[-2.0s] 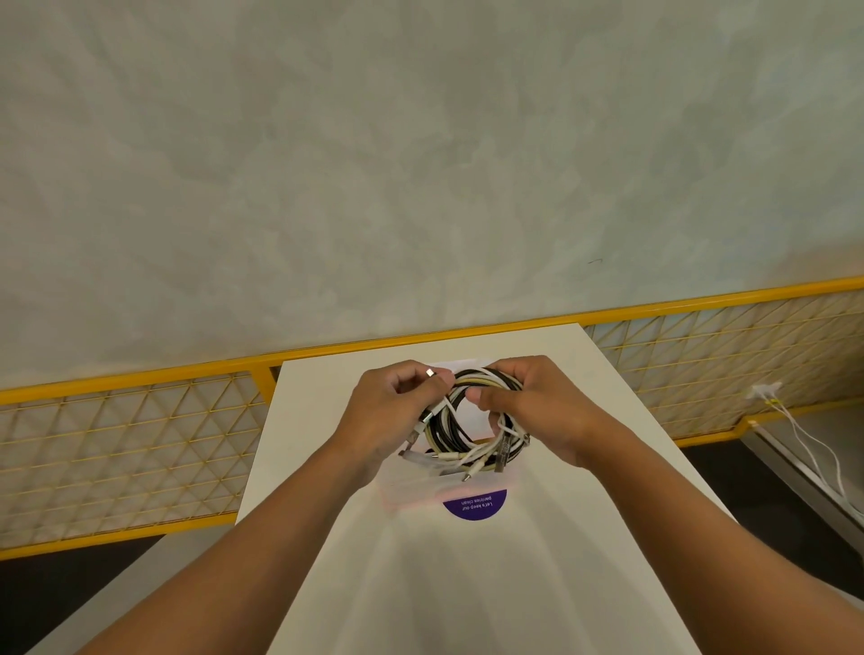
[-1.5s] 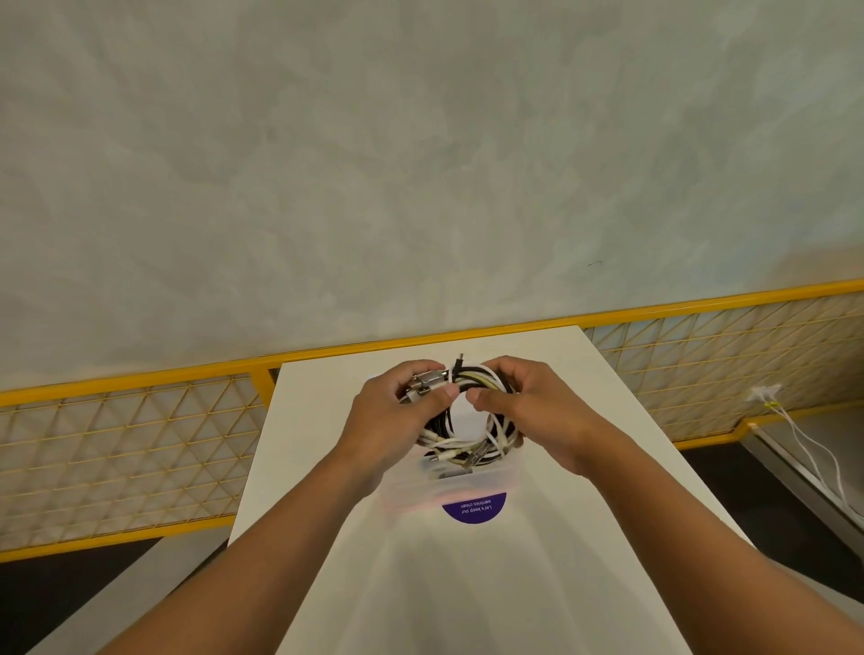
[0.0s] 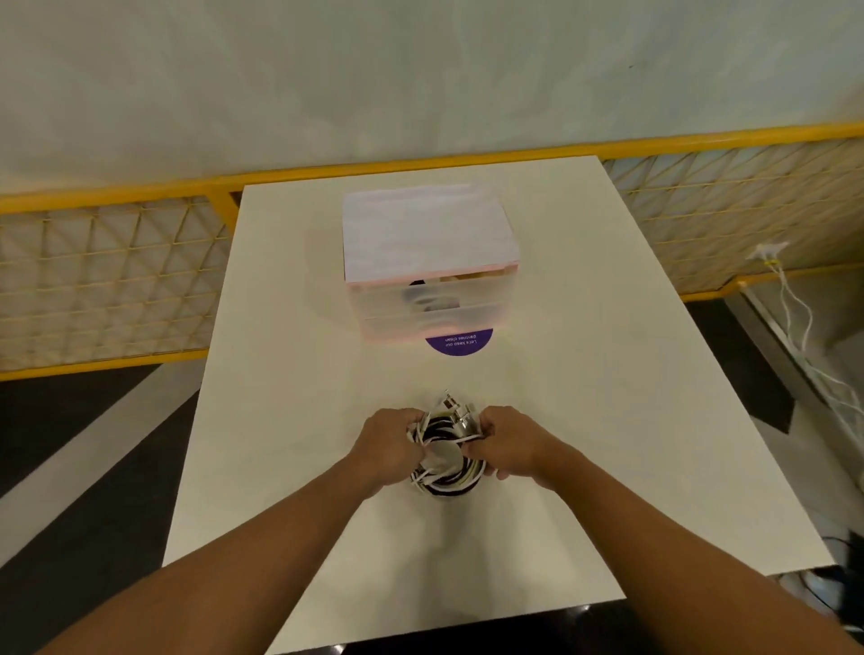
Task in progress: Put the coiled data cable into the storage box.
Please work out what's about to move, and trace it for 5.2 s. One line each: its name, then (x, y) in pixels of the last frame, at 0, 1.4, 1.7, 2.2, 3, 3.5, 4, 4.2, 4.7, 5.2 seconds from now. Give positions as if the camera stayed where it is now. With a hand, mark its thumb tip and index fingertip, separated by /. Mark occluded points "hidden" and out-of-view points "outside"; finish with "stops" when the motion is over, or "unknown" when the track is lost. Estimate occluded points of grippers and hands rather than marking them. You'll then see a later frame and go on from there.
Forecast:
coiled black and white cable bundle: (447, 450) (449, 465) (449, 465) (449, 465) (449, 465) (449, 465) (449, 465) (449, 465) (447, 468) (440, 459)
clear plastic storage box drawer: (431, 319) (431, 319) (434, 304) (441, 311) (442, 349) (442, 352) stops
left hand: (423, 449)/(430, 419) (400, 274)/(403, 251) (394, 299)/(405, 264) (393, 302)/(407, 261) (396, 305)/(407, 262) (398, 304)/(404, 266) (403, 398)/(395, 395) (423, 447)/(394, 429) (436, 473)/(413, 463) (441, 480)/(411, 455)
right hand: (466, 449)/(473, 447) (455, 339)/(450, 325) (443, 346)/(433, 324) (450, 360)/(435, 335) (449, 388)/(428, 373) (446, 384)/(430, 374) (473, 424)/(481, 415) (455, 451)/(476, 424) (459, 469)/(478, 446) (454, 458)/(456, 449)

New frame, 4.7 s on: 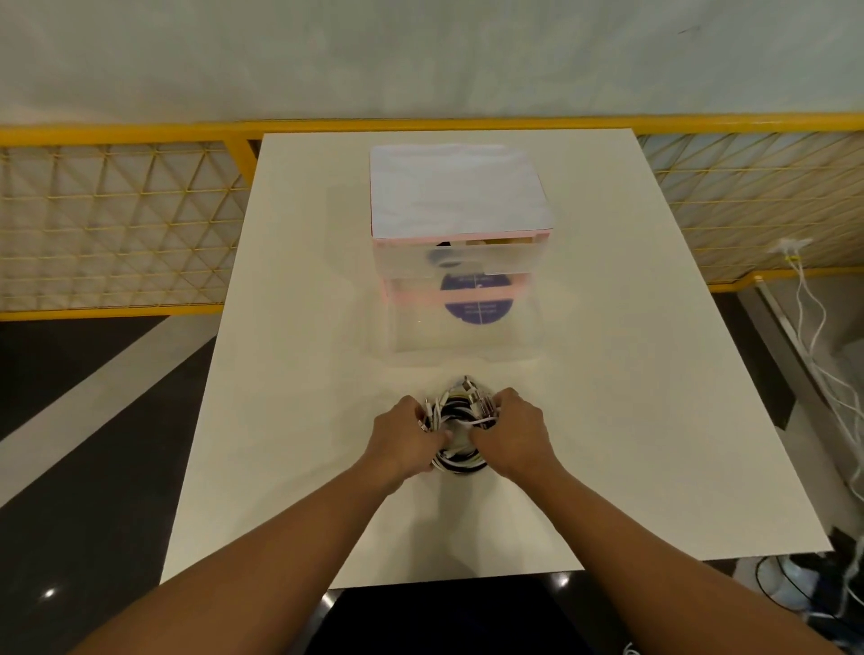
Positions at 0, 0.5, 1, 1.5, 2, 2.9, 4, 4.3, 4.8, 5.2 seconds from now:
coiled black and white cable bundle: (460, 429) (456, 419) (465, 370) (461, 311) (455, 314) (457, 320) (457, 266) stops
clear plastic storage box drawer: (462, 320) (462, 320) (462, 320) (462, 320) (462, 320) (462, 320) (468, 307) (469, 293) (471, 273) (470, 270)
left hand: (450, 432)/(427, 421) (456, 439)/(426, 414) (450, 350)/(409, 338) (419, 243)/(410, 202) (435, 254)/(440, 219) (440, 262)/(441, 219) stops
right hand: (472, 431)/(492, 410) (469, 419)/(472, 411) (477, 364)/(471, 344) (466, 311)/(461, 295) (462, 315)/(462, 310) (468, 316)/(485, 310) (479, 349)/(469, 353) (471, 321)/(462, 327) (465, 275)/(476, 276) (466, 268)/(478, 279)

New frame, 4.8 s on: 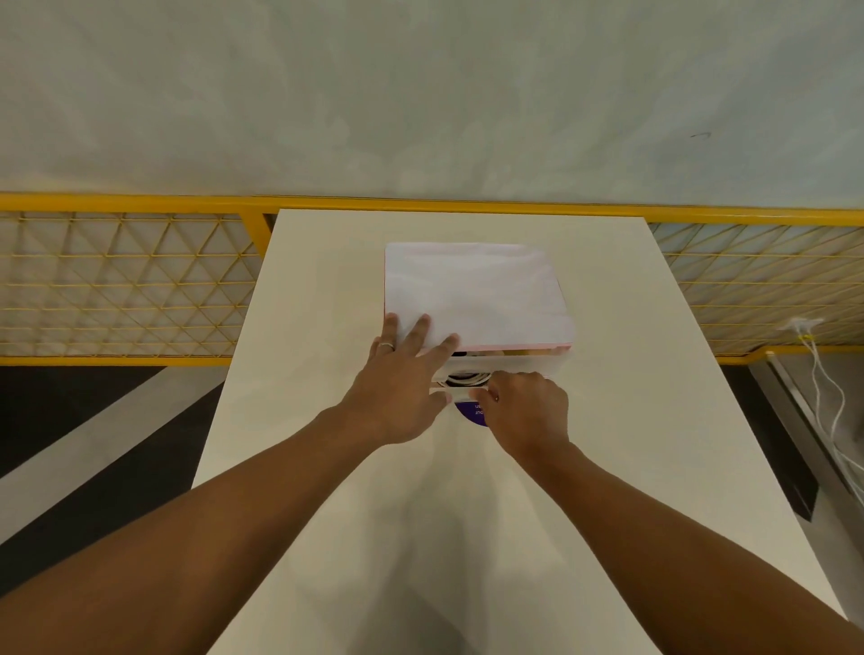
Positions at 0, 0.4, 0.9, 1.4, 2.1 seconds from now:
right hand: (480, 382)/(490, 381) (480, 374)/(492, 383) (519, 386)/(534, 402) (534, 384)/(550, 356) (537, 412)/(549, 397)

